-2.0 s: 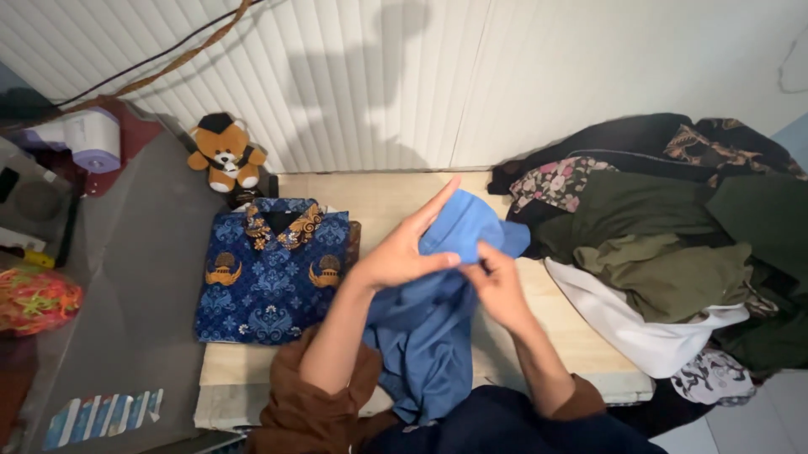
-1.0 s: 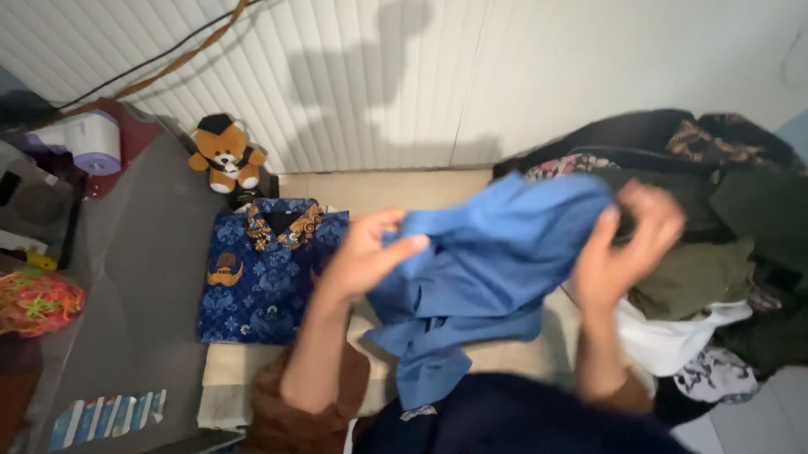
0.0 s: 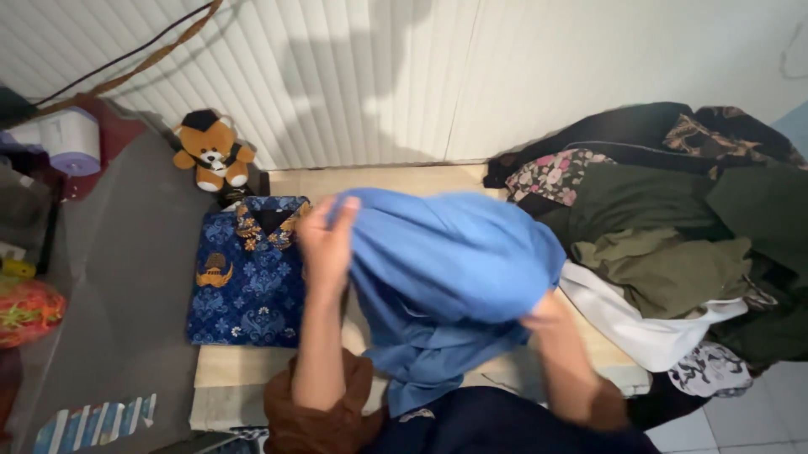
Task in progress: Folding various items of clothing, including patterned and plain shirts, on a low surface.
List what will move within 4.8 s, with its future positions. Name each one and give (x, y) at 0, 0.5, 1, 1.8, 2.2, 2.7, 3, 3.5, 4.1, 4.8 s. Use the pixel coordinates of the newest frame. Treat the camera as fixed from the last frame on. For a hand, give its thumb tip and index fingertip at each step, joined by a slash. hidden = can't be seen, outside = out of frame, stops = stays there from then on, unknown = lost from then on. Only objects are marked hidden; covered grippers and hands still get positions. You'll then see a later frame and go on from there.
plain blue button-up shirt: (448, 284) (432, 285) (453, 284) (468, 301) (480, 221) (503, 364) (503, 386) (453, 298) (434, 333) (452, 330)
left hand: (352, 200)/(351, 196) (380, 212)/(388, 193) (391, 227)/(397, 202) (433, 252)/(443, 233) (276, 115)/(274, 70) (272, 295)/(278, 278) (220, 347)/(235, 337) (389, 216)/(390, 192) (443, 285)/(447, 267) (262, 272)/(265, 263)
right hand: (559, 275)/(555, 254) (465, 293)/(465, 282) (422, 355)/(422, 329) (521, 261)/(508, 247) (730, 167)/(727, 156) (768, 219)/(759, 210) (746, 222)/(739, 217) (552, 213)/(551, 210) (474, 279)/(475, 277) (680, 280)/(672, 276)

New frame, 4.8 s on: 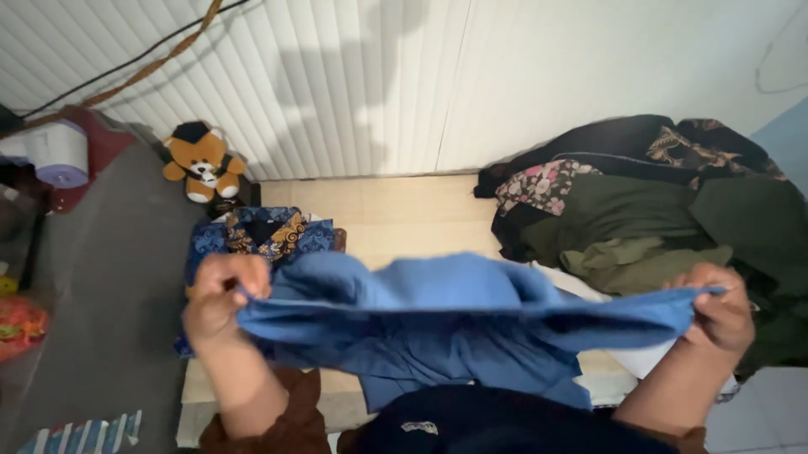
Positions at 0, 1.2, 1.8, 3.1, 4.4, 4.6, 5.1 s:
plain blue button-up shirt: (454, 325) (453, 337) (453, 342) (441, 333) (447, 289) (438, 240) (463, 119)
left hand: (266, 267)/(269, 259) (456, 298)/(462, 295) (458, 298)/(462, 289) (429, 280)/(426, 273) (362, 213)/(377, 196) (328, 135)/(334, 97) (291, 22)/outside
right hand: (675, 277)/(667, 273) (473, 295)/(471, 290) (478, 295)/(478, 289) (460, 281)/(460, 269) (494, 223)/(503, 202) (532, 161)/(531, 142) (768, 12)/outside

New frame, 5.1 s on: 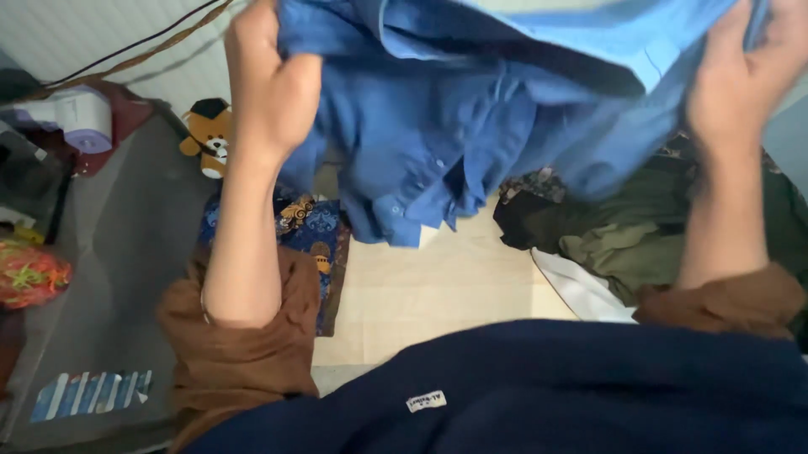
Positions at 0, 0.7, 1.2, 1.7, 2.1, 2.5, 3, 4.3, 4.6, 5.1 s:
plain blue button-up shirt: (461, 120) (427, 214) (444, 285) (443, 288) (445, 283) (433, 268) (430, 263) (448, 291) stops
left hand: (315, 35)/(317, 14) (340, 123)/(303, 97) (429, 340)/(429, 310) (426, 241)/(428, 237) (431, 255)/(428, 232) (433, 232)/(436, 226) (438, 208)/(435, 200) (436, 309)/(434, 299) (439, 299)/(436, 297) (443, 304)/(444, 301)
right hand: (731, 24)/(731, 7) (544, 91)/(553, 80) (482, 327)/(477, 301) (463, 246)/(448, 240) (443, 236)/(436, 235) (441, 214)/(439, 215) (455, 200)/(463, 204) (471, 303)/(471, 302) (485, 291)/(475, 286) (466, 299)/(470, 300)

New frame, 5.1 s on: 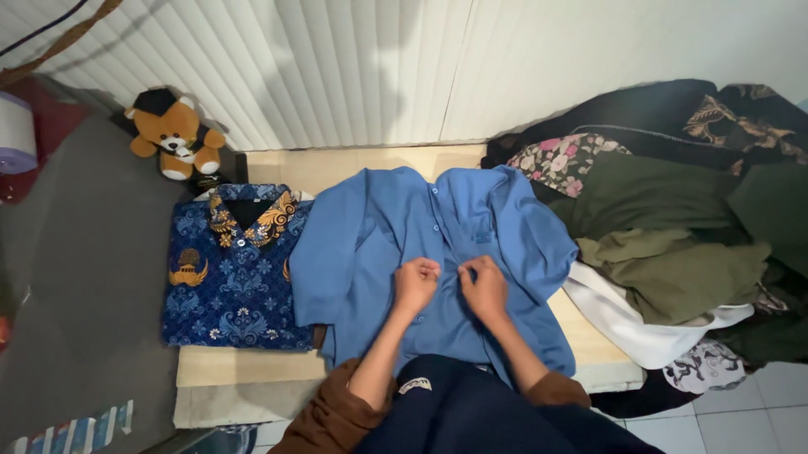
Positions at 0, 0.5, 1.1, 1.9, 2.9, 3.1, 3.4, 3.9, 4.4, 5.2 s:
plain blue button-up shirt: (442, 259) (444, 257) (444, 260) (440, 260) (434, 250) (435, 246) (447, 221) (437, 247) (440, 260) (436, 278)
left hand: (435, 268)/(435, 265) (451, 276)/(452, 274) (448, 276)/(449, 273) (442, 276)/(439, 273) (371, 181)/(356, 140) (363, 178)/(360, 165) (314, 119)/(325, 118) (358, 301)/(339, 282) (355, 309)/(352, 293) (394, 312)/(378, 289)
right hand: (461, 265)/(464, 266) (461, 274)/(465, 274) (458, 281)/(456, 281) (450, 286)/(454, 279) (481, 175)/(474, 145) (493, 193)/(486, 179) (579, 150)/(567, 137) (521, 302)/(530, 282) (558, 302)/(553, 290) (488, 294)/(517, 250)

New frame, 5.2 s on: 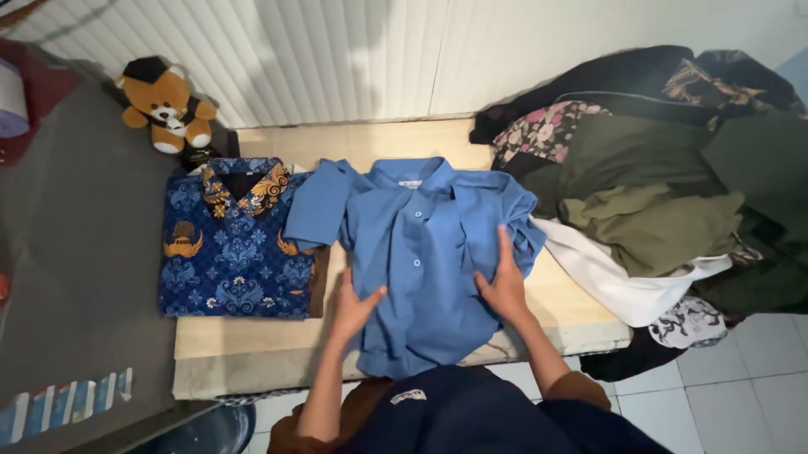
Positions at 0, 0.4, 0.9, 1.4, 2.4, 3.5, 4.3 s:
plain blue button-up shirt: (427, 259) (422, 277) (425, 271) (427, 218) (426, 252) (432, 260) (430, 260)
left hand: (387, 292)/(371, 271) (331, 392)/(335, 373) (370, 203)/(365, 172) (371, 126)/(371, 113) (398, 326)/(399, 311) (458, 338)/(457, 337) (456, 340)/(459, 338)
right hand: (477, 272)/(505, 228) (589, 364)/(558, 358) (470, 204)/(484, 174) (531, 132)/(522, 131) (475, 312)/(477, 310) (485, 333)/(493, 332) (480, 331)/(484, 329)

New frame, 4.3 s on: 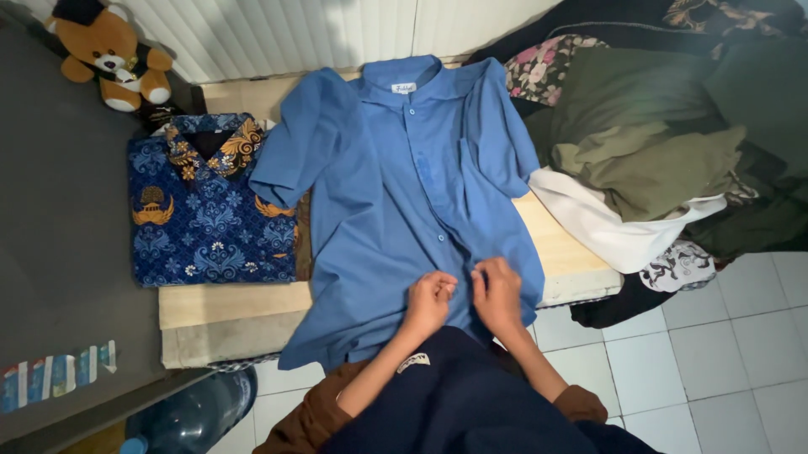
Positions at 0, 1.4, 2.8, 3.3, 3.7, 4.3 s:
plain blue button-up shirt: (419, 204) (420, 207) (418, 201) (405, 151) (407, 150) (410, 143)
left hand: (450, 284)/(452, 282) (450, 287)/(445, 288) (353, 233)/(325, 228) (346, 151)/(321, 129) (367, 200)/(374, 167) (358, 200)/(371, 174)
right hand: (473, 273)/(477, 270) (458, 294)/(462, 289) (489, 219)/(508, 211) (473, 171)/(496, 135) (460, 200)/(448, 179) (468, 180)/(459, 168)

